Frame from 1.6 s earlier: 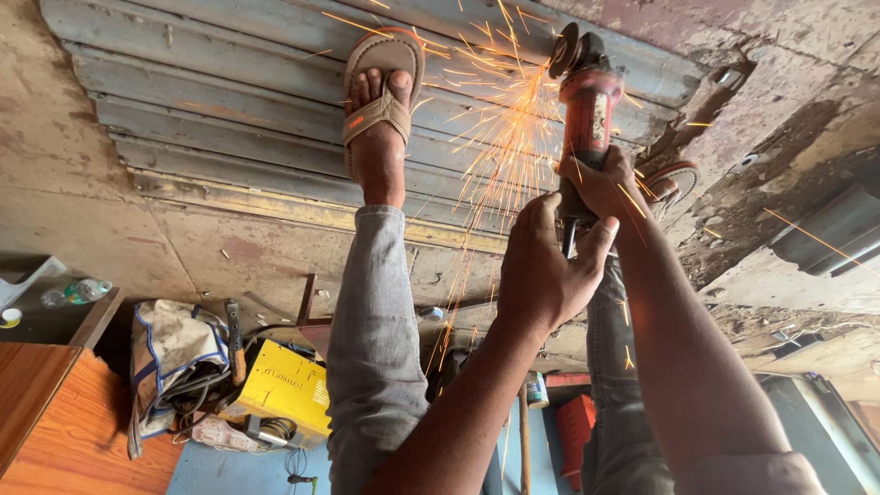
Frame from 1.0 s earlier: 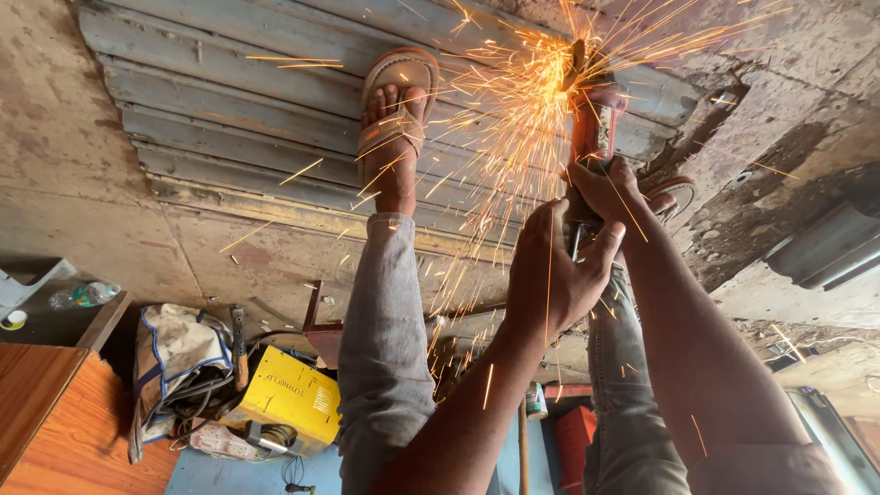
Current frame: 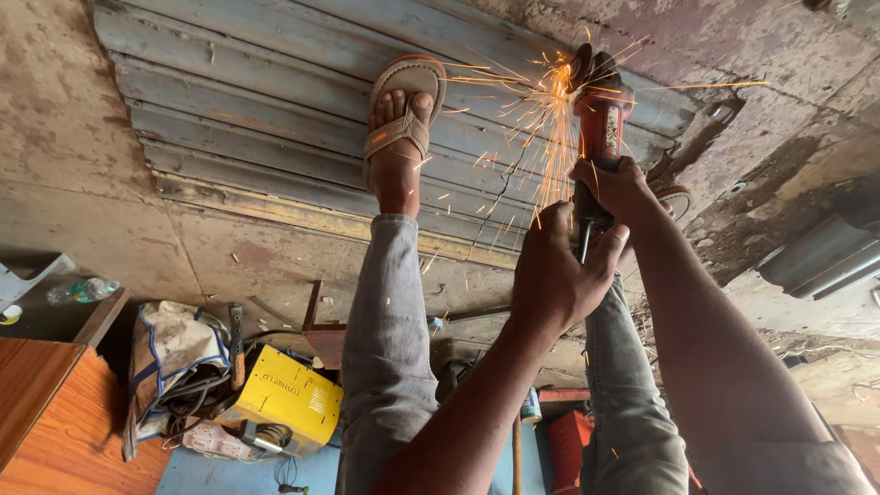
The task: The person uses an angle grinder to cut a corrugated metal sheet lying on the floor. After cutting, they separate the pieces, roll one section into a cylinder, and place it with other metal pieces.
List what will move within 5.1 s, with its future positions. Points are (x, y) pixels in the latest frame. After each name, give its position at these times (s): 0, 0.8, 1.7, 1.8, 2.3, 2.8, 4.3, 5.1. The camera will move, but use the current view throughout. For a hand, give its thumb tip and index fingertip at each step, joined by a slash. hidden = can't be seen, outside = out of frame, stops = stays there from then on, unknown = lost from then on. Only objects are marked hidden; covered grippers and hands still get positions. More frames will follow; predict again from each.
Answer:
red angle grinder: (601, 133) (600, 134) (748, 262) (765, 309) (627, 407) (541, 364) (473, 400) (498, 364)
corrugated metal sheet, blue-grey and maroon: (357, 121) (357, 121) (357, 121) (357, 121) (357, 121) (391, 112) (349, 254) (333, 91)
left hand: (624, 235)/(574, 205) (623, 232)/(567, 204) (526, 176)/(473, 151) (475, 196)/(430, 175) (373, 207)/(327, 170) (371, 72)/outside (331, 237)/(318, 220) (277, 163)/(266, 148)
right hand: (575, 171)/(598, 174) (570, 169)/(575, 179) (711, 292)/(732, 289) (723, 339)/(737, 334) (595, 431)/(606, 424) (508, 377)/(522, 374) (451, 395)/(456, 391) (476, 362)/(482, 357)

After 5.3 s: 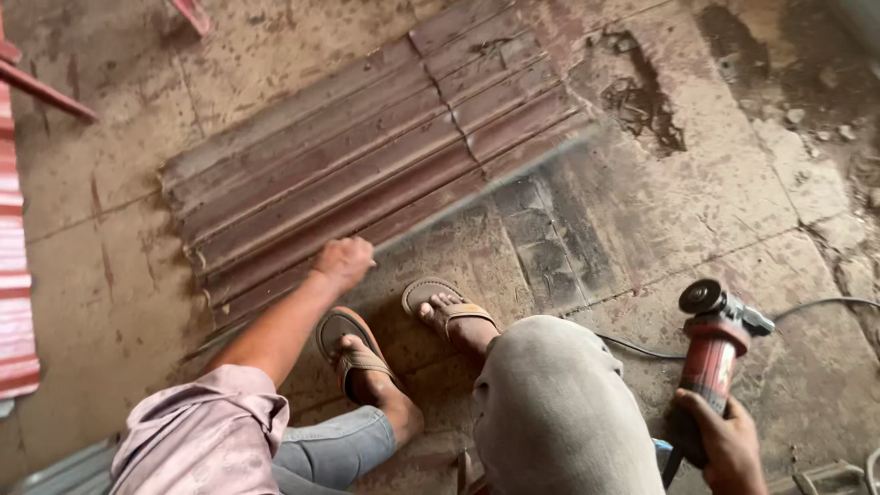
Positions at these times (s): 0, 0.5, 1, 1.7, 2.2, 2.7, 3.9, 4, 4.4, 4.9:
red angle grinder: (708, 364) (714, 364) (735, 370) (732, 249) (566, 254) (569, 267) (563, 262) (563, 261) (564, 261) (552, 236)
corrugated metal sheet, blue-grey and maroon: (371, 168) (348, 191) (370, 162) (359, 208) (371, 225) (380, 229) stops
left hand: (375, 269)/(365, 257) (400, 281)/(404, 272) (415, 259)/(406, 259) (386, 287)/(395, 284) (447, 264)/(442, 231) (457, 269)/(440, 232) (456, 269)/(441, 232) (456, 268)/(441, 231) (456, 262)/(440, 232) (455, 259)/(441, 232)
right hand: (686, 395)/(690, 394) (688, 398)/(695, 397) (706, 392)/(714, 390) (698, 282)/(724, 260) (556, 281)/(580, 253) (561, 292)/(584, 266) (556, 289)/(581, 267) (556, 288)/(581, 264) (557, 286)/(582, 266) (545, 263)/(569, 240)

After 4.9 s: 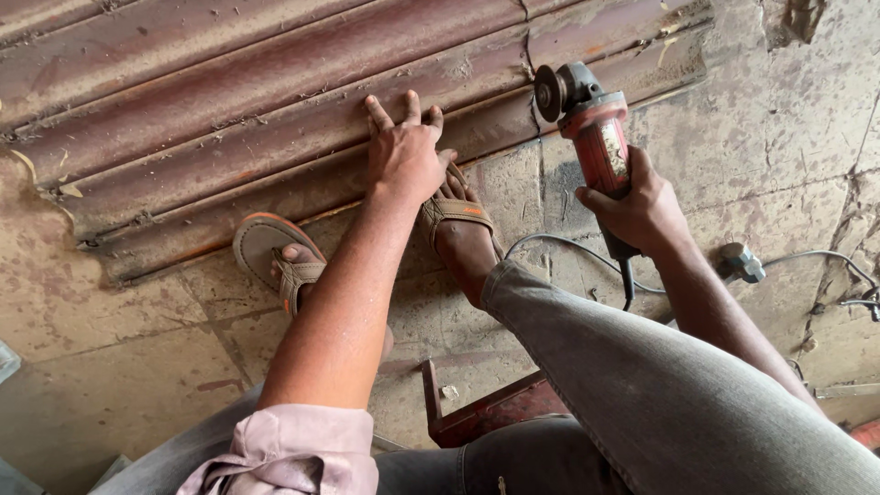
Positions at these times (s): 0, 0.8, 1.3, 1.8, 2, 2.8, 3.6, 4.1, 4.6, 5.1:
red angle grinder: (602, 154) (602, 145) (605, 139) (607, 144) (605, 145) (603, 153) (661, 164) (688, 158) (738, 171) (733, 173)
corrugated metal sheet, blue-grey and maroon: (323, 62) (312, 57) (311, 58) (311, 56) (310, 59) (310, 63) (323, 46) (328, 23) outside outside
left hand: (454, 157)/(437, 105) (455, 157)/(438, 105) (455, 155)/(436, 103) (454, 155)/(438, 103) (455, 156)/(440, 102) (465, 153)/(439, 107) (346, 189)/(340, 182) (323, 202)/(321, 188) (229, 72)/(235, 64) (300, 150)/(291, 145)
right hand: (583, 195)/(619, 163) (581, 187)/(623, 148) (592, 186)/(623, 149) (593, 188)/(623, 155) (595, 189)/(624, 159) (587, 198)/(626, 167) (630, 195)/(654, 171) (654, 187)/(677, 169) (701, 197)/(720, 184) (695, 197)/(715, 185)

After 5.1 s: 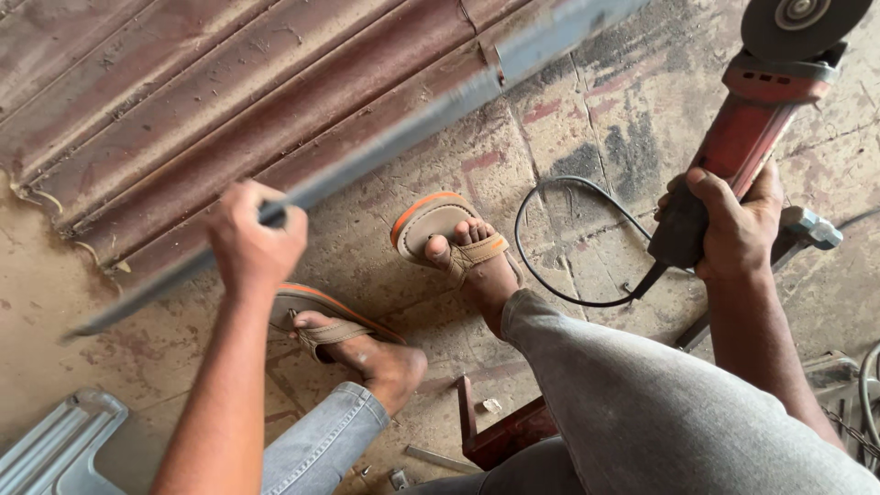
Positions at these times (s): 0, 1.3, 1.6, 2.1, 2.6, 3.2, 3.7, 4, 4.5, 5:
red angle grinder: (740, 140) (689, 155) (668, 151) (701, 138) (681, 147) (663, 163) (759, 146) (753, 168) (756, 161) (765, 157)
corrugated metal sheet, blue-grey and maroon: (234, 76) (276, 101) (268, 88) (290, 44) stops
left hand: (287, 205)/(278, 203) (349, 225)/(358, 211) (319, 197)/(368, 164) (456, 191)/(448, 159) (618, 282)/(650, 226) (628, 253)/(633, 239) (452, 178)/(428, 164) (351, 169)/(327, 174) (326, 212)/(313, 221) (318, 233)/(297, 257)
right hand: (698, 176)/(723, 157) (652, 194)/(677, 164) (636, 190)/(659, 164) (669, 173)/(678, 159) (650, 177)/(657, 171) (638, 183)/(638, 184) (747, 165)/(711, 170) (712, 186)/(716, 191) (681, 187)/(753, 196) (690, 185)/(770, 198)

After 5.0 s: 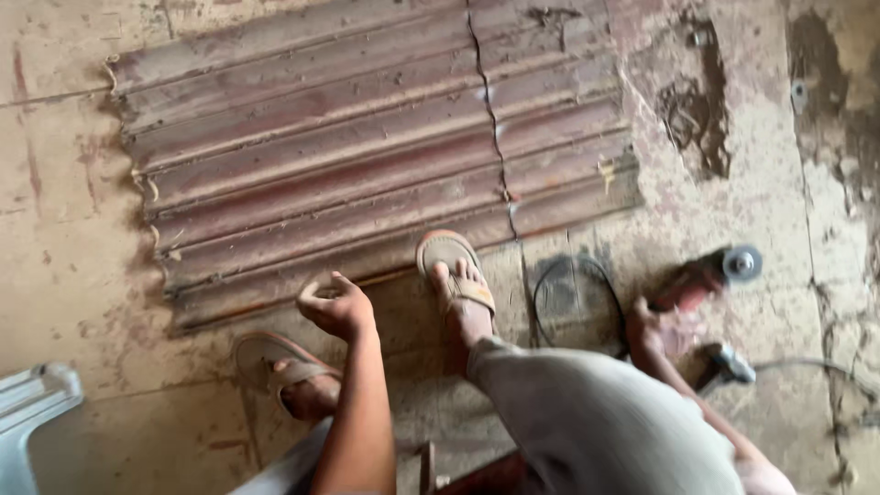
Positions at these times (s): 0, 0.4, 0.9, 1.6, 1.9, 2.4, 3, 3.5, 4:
corrugated metal sheet, blue-grey and maroon: (378, 151) (378, 151) (348, 136) (357, 156) (365, 156) (368, 166) (384, 205) (389, 208) (390, 209)
left hand: (337, 275)/(312, 291) (321, 274)/(322, 289) (277, 247)/(269, 254) (288, 271)/(292, 290) (287, 267)/(287, 285) (307, 284)/(306, 300) (300, 278)/(303, 291) stops
right hand: (637, 302)/(697, 322) (615, 263)/(643, 259) (579, 212)/(587, 220) (585, 218)/(600, 223) (584, 214)/(586, 227) (592, 210)/(594, 229) (580, 214)/(583, 234) stops

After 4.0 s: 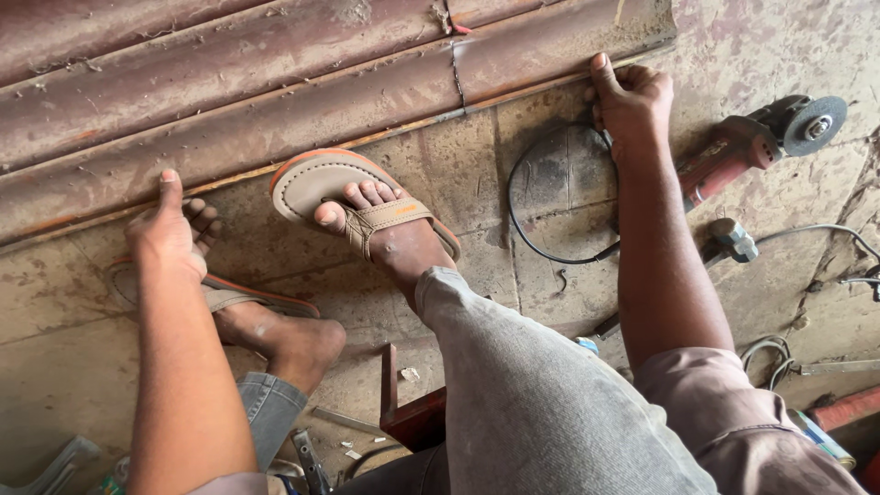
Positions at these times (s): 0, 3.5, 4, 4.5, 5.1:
corrugated metal sheet, blue-grey and maroon: (282, 55) (310, 22) outside outside outside
left hand: (168, 172)/(182, 193) (303, 121)/outside (334, 4)/outside outside outside
right hand: (596, 54)/(597, 81) outside outside outside outside

